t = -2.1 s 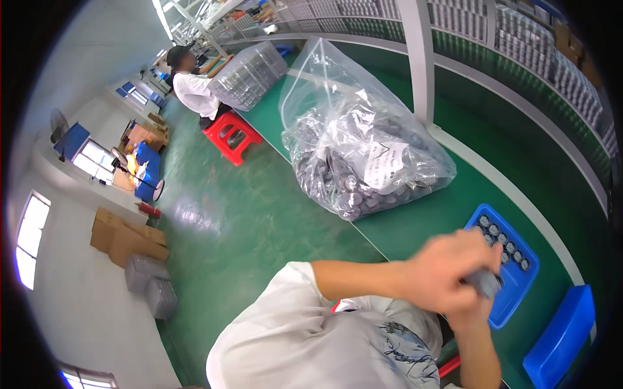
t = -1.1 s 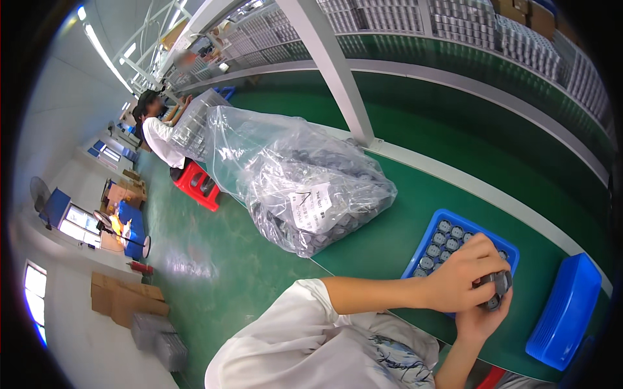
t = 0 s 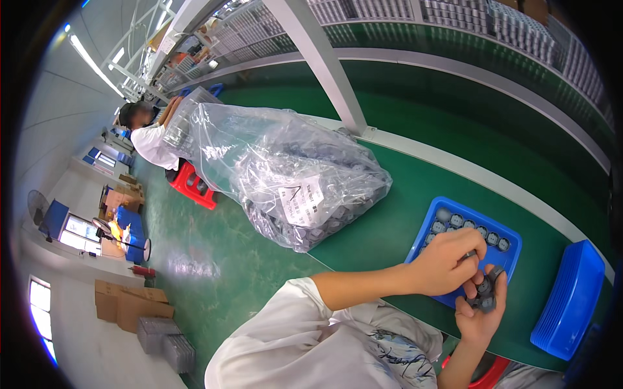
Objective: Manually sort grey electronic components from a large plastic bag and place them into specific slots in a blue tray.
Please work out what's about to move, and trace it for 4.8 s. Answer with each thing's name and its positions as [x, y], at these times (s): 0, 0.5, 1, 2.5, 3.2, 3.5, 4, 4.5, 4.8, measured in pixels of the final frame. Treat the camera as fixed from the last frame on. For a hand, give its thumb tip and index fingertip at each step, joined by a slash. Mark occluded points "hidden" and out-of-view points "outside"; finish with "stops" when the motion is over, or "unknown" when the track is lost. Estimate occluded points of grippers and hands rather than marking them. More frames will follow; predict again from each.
handful of grey components: [486, 290] [471, 286] [478, 284] [478, 288] [487, 292] [488, 291] hidden hidden hidden
grey electronic component: hidden hidden hidden hidden hidden hidden [485, 272] [483, 259] [487, 254]
left hand: [478, 266]/[487, 255] [464, 267]/[469, 255] [467, 246]/[474, 231] [482, 257]/[474, 263] [483, 268]/[472, 274] [469, 277]/[453, 278] [461, 218]/[453, 224] [436, 187]/[435, 197] [437, 187]/[435, 197]
right hand: [504, 275]/[488, 268] [487, 266]/[466, 267] [508, 274]/[485, 247] [491, 266]/[487, 251] [502, 285]/[497, 281] [469, 291]/[480, 270] [480, 286]/[488, 265] [486, 272]/[491, 257] [489, 265]/[494, 251]

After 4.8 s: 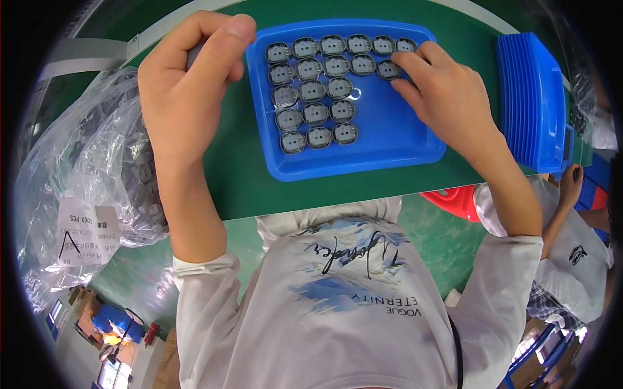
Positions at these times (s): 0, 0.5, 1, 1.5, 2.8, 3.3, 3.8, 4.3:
handful of grey components: hidden hidden [481, 99] [480, 106] [471, 104] [477, 106] [483, 108] [491, 111]
grey electronic component: hidden hidden [467, 76] [461, 85] [455, 85] [409, 70] [405, 64] [406, 65]
grey electronic component: hidden hidden [204, 52] [220, 81] [228, 103] [365, 89] [364, 87] [356, 85]
left hand: [228, 23]/[241, 38] [247, 22]/[246, 36] [220, 49]/[214, 35] [224, 96]/[223, 68] [234, 103]/[228, 93] [355, 105]/[367, 98] [359, 102]/[363, 99] [360, 98]/[362, 87]
right hand: [401, 82]/[399, 61] [401, 74]/[401, 55] [473, 74]/[460, 56] [460, 98]/[462, 80] [463, 97]/[465, 90] [422, 82]/[419, 73] [418, 74]/[414, 64] [494, 73]/[465, 54]

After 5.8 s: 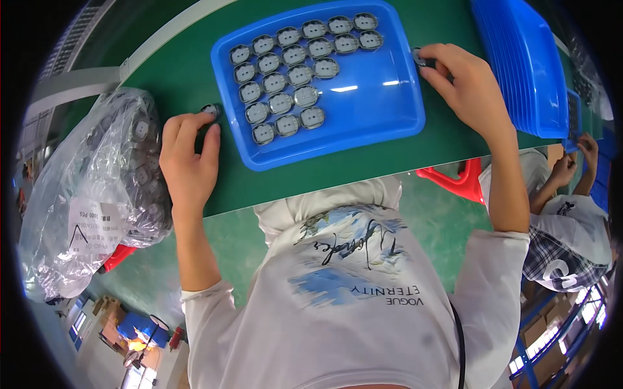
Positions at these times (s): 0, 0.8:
grey electronic component: [421, 57] [435, 60]
left hand: [212, 128]/[208, 116] [357, 82]/[351, 81]
right hand: [426, 71]/[424, 51] [439, 70]/[443, 62]

